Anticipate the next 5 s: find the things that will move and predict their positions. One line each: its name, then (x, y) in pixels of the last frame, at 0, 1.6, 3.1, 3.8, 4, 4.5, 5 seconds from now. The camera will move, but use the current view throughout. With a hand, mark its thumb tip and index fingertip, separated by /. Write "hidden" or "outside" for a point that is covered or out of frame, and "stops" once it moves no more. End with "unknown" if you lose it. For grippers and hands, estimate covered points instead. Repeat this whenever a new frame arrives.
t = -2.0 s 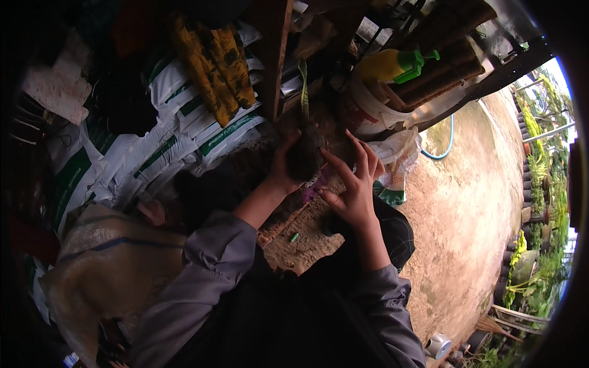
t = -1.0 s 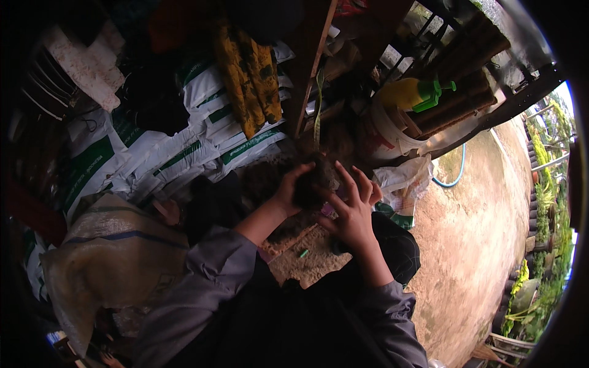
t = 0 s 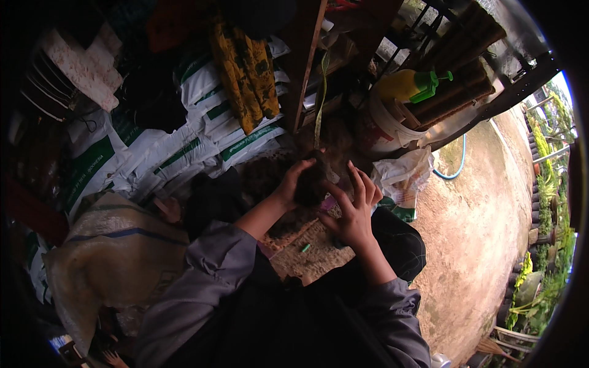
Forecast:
left hand: (310, 160)/(325, 151) (303, 157)/(328, 151) (328, 188)/(318, 148) (328, 194)/(320, 153) (331, 194)/(324, 155) (300, 176)/(329, 158) (282, 158)/(322, 154)
right hand: (319, 213)/(320, 187) (316, 216)/(327, 181) (327, 198)/(329, 176) (335, 195)/(329, 180) (356, 188)/(350, 171) (341, 207)/(340, 178) (336, 200)/(339, 170)

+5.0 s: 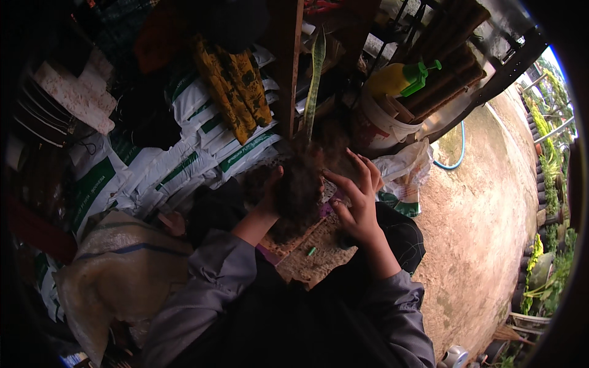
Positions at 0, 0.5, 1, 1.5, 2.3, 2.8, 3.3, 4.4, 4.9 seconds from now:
brown fiber root ball with a long green leaf: (300, 182) (305, 181) (306, 187) (311, 188) (311, 184) (309, 188) (308, 186) (312, 181) (309, 176)
left hand: (276, 164)/(316, 157) (275, 167)/(315, 164) (278, 176)/(320, 168) (302, 196)/(322, 170) (317, 196)/(326, 163) (308, 163)/(326, 159) (302, 158)/(326, 157) (302, 151)/(328, 151) (292, 147)/(322, 147)
right hand: (330, 201)/(331, 172) (327, 200)/(327, 168) (330, 196)/(325, 173) (331, 190)/(324, 173) (334, 197)/(331, 169) (331, 207)/(331, 182) (323, 212)/(325, 183) (326, 202)/(324, 174) (322, 211)/(317, 186)

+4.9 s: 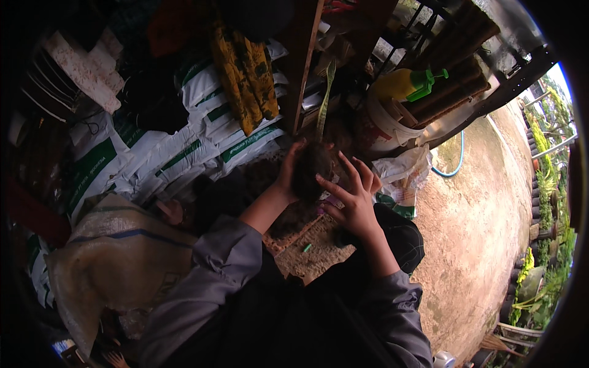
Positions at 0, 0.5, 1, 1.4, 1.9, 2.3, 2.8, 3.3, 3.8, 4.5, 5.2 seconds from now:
brown fiber root ball with a long green leaf: (313, 170) (313, 167) (312, 168) (309, 165) (308, 164) (310, 166) (316, 169) (319, 178) (324, 187) (321, 186) (339, 183)
left hand: (297, 140)/(327, 143) (297, 140)/(325, 144) (297, 139)/(326, 143) (295, 139)/(323, 141) (293, 135)/(322, 140) (295, 138)/(322, 142) (298, 142)/(325, 146) (314, 148)/(335, 154) (327, 154)/(343, 164) (321, 155)/(328, 156) (326, 163)/(355, 161)
right hand: (324, 205)/(321, 180) (324, 195)/(320, 177) (323, 204)/(324, 180) (323, 203)/(324, 175) (325, 194)/(328, 166) (324, 194)/(329, 164) (313, 206)/(311, 180) (331, 210)/(330, 183) (329, 216)/(332, 185) (333, 211)/(335, 180) (345, 209)/(353, 177)

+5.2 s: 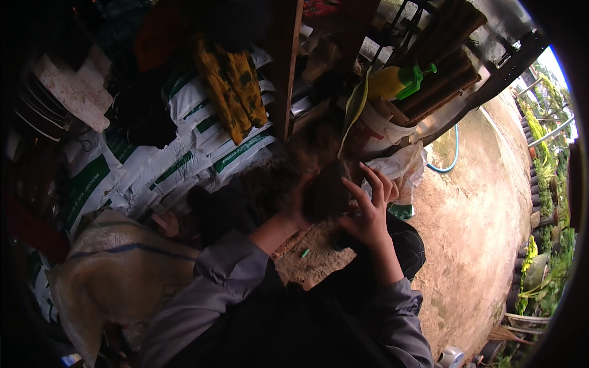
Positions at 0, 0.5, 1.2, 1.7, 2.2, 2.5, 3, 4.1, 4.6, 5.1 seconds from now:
brown fiber root ball with a long green leaf: (329, 189) (324, 182) (314, 177) (316, 178) (316, 174) (314, 174) (313, 177) (317, 172) (310, 174) (318, 174)
left hand: (315, 168)/(344, 165) (315, 163)/(334, 166) (304, 158)/(321, 156) (303, 160)/(321, 158) (306, 159)/(323, 157) (305, 159)/(319, 158) (302, 156)/(319, 156) (303, 165)/(310, 154) (295, 153)/(316, 153) (304, 156)/(323, 152)
right hand: (337, 214)/(342, 181) (333, 204)/(328, 176) (322, 203)/(329, 165) (322, 186)/(329, 165) (327, 181)/(344, 151) (326, 181)/(342, 145) (319, 196)/(311, 179) (329, 169)/(342, 139) (320, 203)/(322, 174) (318, 201)/(331, 167)

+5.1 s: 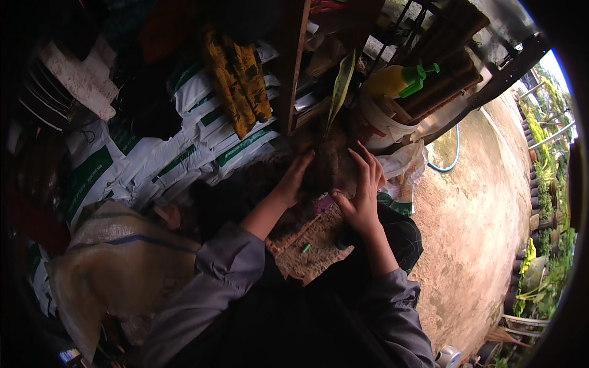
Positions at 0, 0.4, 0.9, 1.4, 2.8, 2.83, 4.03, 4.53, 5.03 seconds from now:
brown fiber root ball with a long green leaf: (322, 168) (320, 166) (317, 169) (327, 165) (312, 165) (310, 164) (306, 166) stops
left hand: (309, 150)/(327, 147) (308, 149)/(325, 147) (304, 153)/(323, 150) (317, 162)/(326, 149) (306, 165)/(310, 147) (306, 166)/(308, 148) (291, 160)/(310, 153) (299, 175)/(304, 142) (316, 182)/(304, 139)
right hand: (322, 194)/(335, 160) (331, 187)/(336, 160) (329, 182)/(335, 160) (359, 179)/(348, 165) (334, 184)/(327, 166) (333, 187)/(325, 168) (332, 178)/(321, 160) (337, 184)/(321, 160) (331, 181)/(321, 164)

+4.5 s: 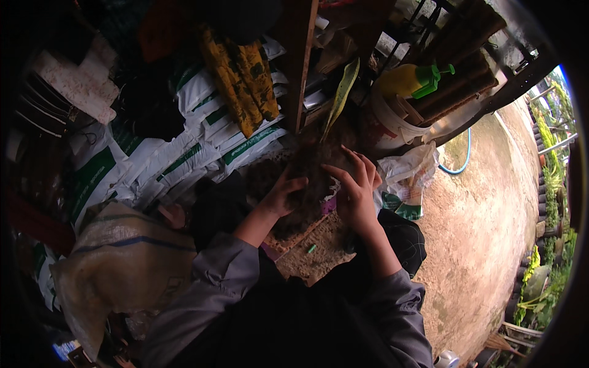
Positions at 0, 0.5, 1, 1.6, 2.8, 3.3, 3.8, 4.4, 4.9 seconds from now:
brown fiber root ball with a long green leaf: (312, 173) (309, 169) (309, 172) (313, 181) (314, 166) (322, 164) (320, 164) (315, 167) (319, 173)
left hand: (305, 182)/(311, 145) (323, 189)/(311, 142) (318, 195)/(313, 146) (317, 204)/(317, 151) (307, 158)/(319, 154) (317, 155)/(330, 149) (307, 151)/(321, 151) (298, 152)/(318, 152) (304, 153)/(326, 159)
right hand: (345, 191)/(328, 166) (338, 187)/(329, 170) (343, 187)/(333, 160) (351, 187)/(334, 162) (318, 190)/(333, 158) (327, 178)/(347, 152) (322, 182)/(324, 165) (320, 190)/(321, 164) (318, 199)/(317, 177)

